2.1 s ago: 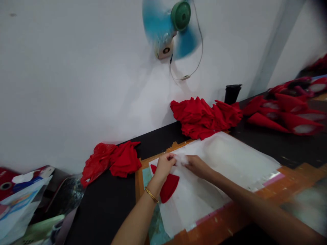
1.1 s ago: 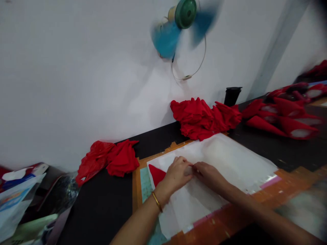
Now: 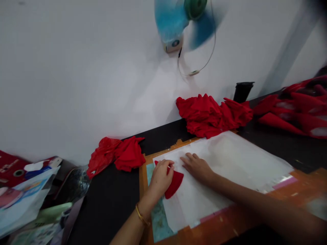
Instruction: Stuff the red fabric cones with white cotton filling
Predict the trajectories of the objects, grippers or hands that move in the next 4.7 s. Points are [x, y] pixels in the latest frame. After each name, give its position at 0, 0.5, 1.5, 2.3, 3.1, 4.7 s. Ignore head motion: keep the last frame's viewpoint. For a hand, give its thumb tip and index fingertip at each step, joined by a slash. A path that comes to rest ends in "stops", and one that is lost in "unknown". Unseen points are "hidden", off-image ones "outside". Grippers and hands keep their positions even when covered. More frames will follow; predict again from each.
red fabric cone: [173, 181] [171, 177] [175, 166] [177, 171] [173, 181] [166, 176]
wad of white cotton filling: [179, 163] [192, 169] [191, 175] hidden [183, 211] [173, 185]
left hand: [172, 168]/[175, 165] [168, 174]/[171, 171] [182, 171]/[185, 169] [190, 183]/[193, 182] [176, 172]/[167, 165] [164, 167]/[166, 167]
right hand: [185, 165]/[181, 160] [189, 163]/[187, 171] [188, 169]/[186, 173] [182, 180]/[179, 180] [171, 180]/[168, 173] [183, 198]/[175, 186]

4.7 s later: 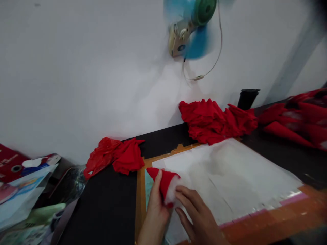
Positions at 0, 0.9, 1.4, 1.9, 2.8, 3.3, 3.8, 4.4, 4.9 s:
red fabric cone: [165, 182] [162, 182] [157, 181] [160, 182] [164, 183] [158, 182] [157, 181] [157, 182] [161, 180]
wad of white cotton filling: [173, 192] [168, 193] [169, 193] hidden hidden [166, 188] [170, 186] [165, 186] hidden
left hand: [164, 172]/[166, 172] [159, 175]/[162, 176] [155, 175]/[160, 176] unknown
right hand: [183, 207]/[174, 194] [177, 203]/[171, 201] [181, 199]/[174, 196] [183, 206]/[171, 196] [174, 188]/[171, 194] [180, 198]/[173, 191] [173, 190]/[176, 195] [176, 205]/[169, 190] [172, 211]/[171, 186]

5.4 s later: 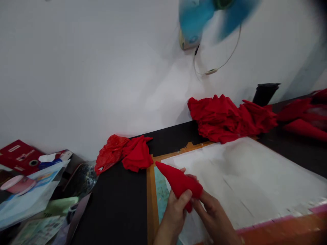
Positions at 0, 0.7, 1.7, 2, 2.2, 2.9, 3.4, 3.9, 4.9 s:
red fabric cone: [181, 182] [181, 187] [173, 188] [175, 188] [184, 192] [186, 198] stops
left hand: [187, 190]/[182, 171] [176, 175]/[172, 170] [169, 176]/[173, 174] [170, 175]/[174, 172] [180, 184]/[178, 173] [194, 205]/[186, 179] [182, 191]/[188, 182] [189, 188]/[182, 177] [188, 189]/[179, 177]
right hand: [190, 196]/[184, 184] [196, 214]/[189, 197] [209, 222]/[202, 211] [193, 218]/[182, 198] [190, 226]/[176, 202] [185, 229]/[177, 208] [185, 225]/[176, 205] unknown

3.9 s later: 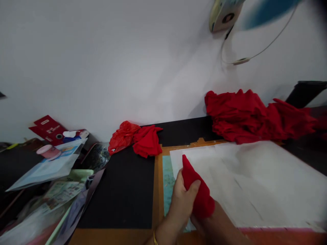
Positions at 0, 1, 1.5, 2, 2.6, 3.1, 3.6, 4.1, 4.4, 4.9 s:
red fabric cone: [197, 189] [195, 187] [189, 184] [194, 189] [185, 183] [193, 187] [188, 183] [199, 191] [194, 192] [197, 200]
left hand: [198, 179]/[192, 169] [196, 180]/[188, 168] [182, 172]/[183, 168] [192, 180]/[190, 172] [178, 170]/[181, 170] [187, 178]/[194, 174] [183, 172]/[181, 166] [203, 181]/[192, 167] [197, 182]/[190, 173] [188, 177]/[192, 178]

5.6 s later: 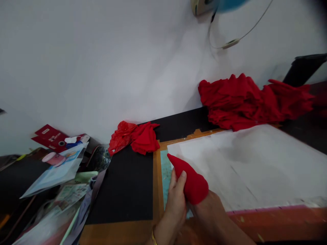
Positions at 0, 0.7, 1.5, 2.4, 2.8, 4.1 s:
red fabric cone: [190, 180] [177, 171] [186, 173] [183, 175] [180, 174] [183, 174]
wad of white cotton filling: hidden [188, 188] hidden [191, 189] [187, 179] [190, 187]
left hand: [183, 170]/[178, 165] [167, 157]/[176, 158] [176, 159]/[181, 158] [172, 158]/[179, 163] [171, 160]/[179, 163] [176, 162]/[183, 162]
right hand: [191, 193]/[181, 180] [200, 195]/[190, 179] [195, 191]/[190, 191] [194, 191]/[190, 188] [195, 186]/[188, 179] [191, 188]/[186, 188]

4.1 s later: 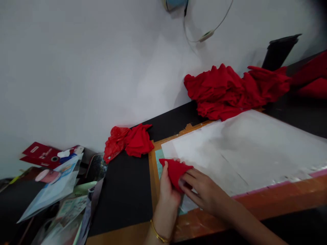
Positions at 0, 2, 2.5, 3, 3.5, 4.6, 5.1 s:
red fabric cone: [176, 171] [187, 164] [182, 164] [186, 166] [185, 165] [181, 155] [180, 151]
wad of white cotton filling: [184, 183] hidden hidden hidden hidden [185, 167] [184, 166]
left hand: [168, 160]/[176, 159] [182, 158]/[185, 155] [175, 157]/[180, 153] [179, 158]/[181, 153] [178, 158]/[180, 153] [181, 162]/[173, 153] [178, 161]/[171, 149]

